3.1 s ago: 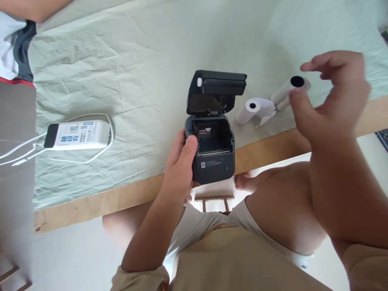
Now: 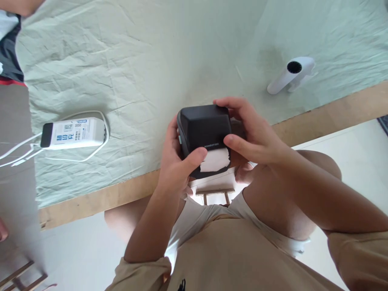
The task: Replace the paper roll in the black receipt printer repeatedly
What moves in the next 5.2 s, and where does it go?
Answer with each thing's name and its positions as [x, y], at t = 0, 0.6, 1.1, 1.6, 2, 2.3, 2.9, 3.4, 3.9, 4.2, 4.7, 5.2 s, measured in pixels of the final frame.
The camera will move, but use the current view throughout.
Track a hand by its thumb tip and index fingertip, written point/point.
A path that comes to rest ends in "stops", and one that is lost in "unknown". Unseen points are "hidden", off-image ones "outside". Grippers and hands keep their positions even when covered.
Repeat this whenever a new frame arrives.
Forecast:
thick white paper roll with small core: [215, 159] [212, 157] [210, 157] [208, 137] [213, 140] [281, 76] [242, 101] [241, 101] [241, 101] [243, 94] stops
thin white paper roll with wide black core: [285, 78] [285, 78] [285, 78] [285, 78] [285, 78] [285, 78] [285, 78] [285, 78] [285, 78] [285, 78] [295, 70] [223, 119]
left hand: [213, 142]/[188, 116] [185, 117]/[195, 122] [183, 120]/[190, 128] [180, 121]/[197, 124] [196, 128]/[202, 127] [189, 124]/[195, 121] [199, 127]/[196, 122] [205, 138]/[194, 123] [200, 144]/[192, 124] [199, 143]/[190, 124] [201, 137]/[193, 125] unknown
right hand: [226, 135]/[217, 105] [215, 139]/[210, 103] [217, 151]/[213, 110] [242, 116]/[252, 117] [219, 139]/[204, 130] [269, 84]/[272, 63] [235, 113]/[238, 90] [236, 114]/[236, 91] [235, 116]/[237, 91] [289, 79]/[300, 45] [265, 86]/[295, 45] [218, 125]/[219, 117]

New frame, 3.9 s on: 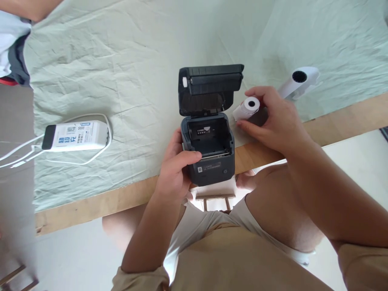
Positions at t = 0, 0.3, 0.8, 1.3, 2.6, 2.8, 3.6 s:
thin white paper roll with wide black core: [292, 84] [292, 84] [301, 81] [231, 128] [217, 128] [213, 137] [214, 148]
right hand: [239, 123]/[242, 99] [294, 88]/[306, 56] [270, 94]/[300, 56] [224, 133]/[226, 126] [228, 131]/[224, 139] [227, 134]/[223, 143] [243, 118]/[244, 98]

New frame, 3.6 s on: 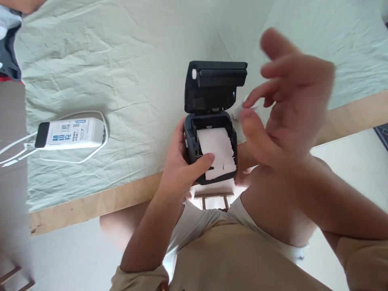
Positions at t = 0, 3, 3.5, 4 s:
thick white paper roll with small core: [241, 111] [241, 111] [246, 108] [244, 128]
thin white paper roll with wide black core: [214, 145] [280, 85] [284, 86] [284, 86]
left hand: [217, 152]/[194, 117] [184, 122]/[204, 131] [183, 121]/[200, 133] [208, 132]/[203, 127]
right hand: [245, 115]/[245, 94] [266, 104]/[283, 72] [244, 119]/[235, 93] [234, 137]/[230, 118]

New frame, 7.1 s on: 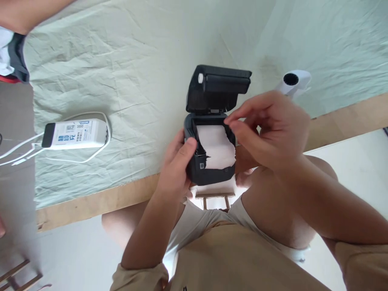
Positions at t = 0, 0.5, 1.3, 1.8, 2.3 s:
thick white paper roll with small core: [237, 135] [275, 90] [245, 109] stops
thin white paper roll with wide black core: [286, 84] [286, 84] [286, 84] [308, 70] [211, 131]
right hand: [229, 122]/[231, 122] [258, 111]/[257, 85] [272, 95]/[285, 49] [287, 84]/[318, 37] [221, 133]/[216, 142]

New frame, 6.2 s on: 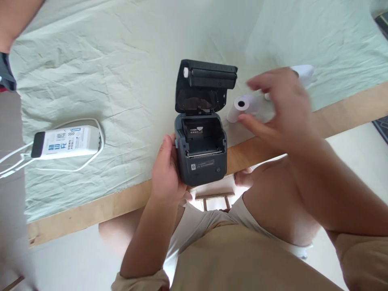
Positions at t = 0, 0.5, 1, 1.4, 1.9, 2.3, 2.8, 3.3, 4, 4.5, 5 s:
thick white paper roll with small core: [238, 108] [247, 110] [204, 136] [204, 144] [214, 167] [210, 167] [208, 165] [207, 144] [284, 83] [246, 110] [241, 113]
thin white paper roll with wide black core: [301, 76] [301, 76] [301, 76] [301, 76] [301, 76] [301, 76] [301, 76] [301, 76] [301, 76] [301, 76] [280, 84]
right hand: [240, 115]/[243, 88] [236, 126]/[243, 105] [214, 135]/[215, 146] [221, 156]/[224, 149] [223, 143]/[215, 110] [211, 150]/[204, 111] [216, 154]/[211, 116] [223, 128]/[227, 126] [252, 101]/[258, 87] [229, 120]/[236, 108] [273, 93]/[283, 68]

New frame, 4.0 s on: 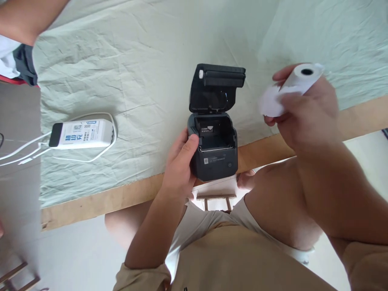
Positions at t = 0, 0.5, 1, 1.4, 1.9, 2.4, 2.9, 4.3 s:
thick white paper roll with small core: [297, 85] [256, 111] [250, 113] [250, 113] [250, 113] [250, 113] hidden hidden
thin white paper roll with wide black core: [297, 88] [297, 88] [292, 86] [293, 86] [291, 90] [271, 100] [227, 122] [219, 148]
right hand: [265, 102]/[272, 88] [238, 120]/[246, 108] [283, 96]/[296, 71] [277, 103]/[285, 80] [277, 105]/[286, 74] unknown

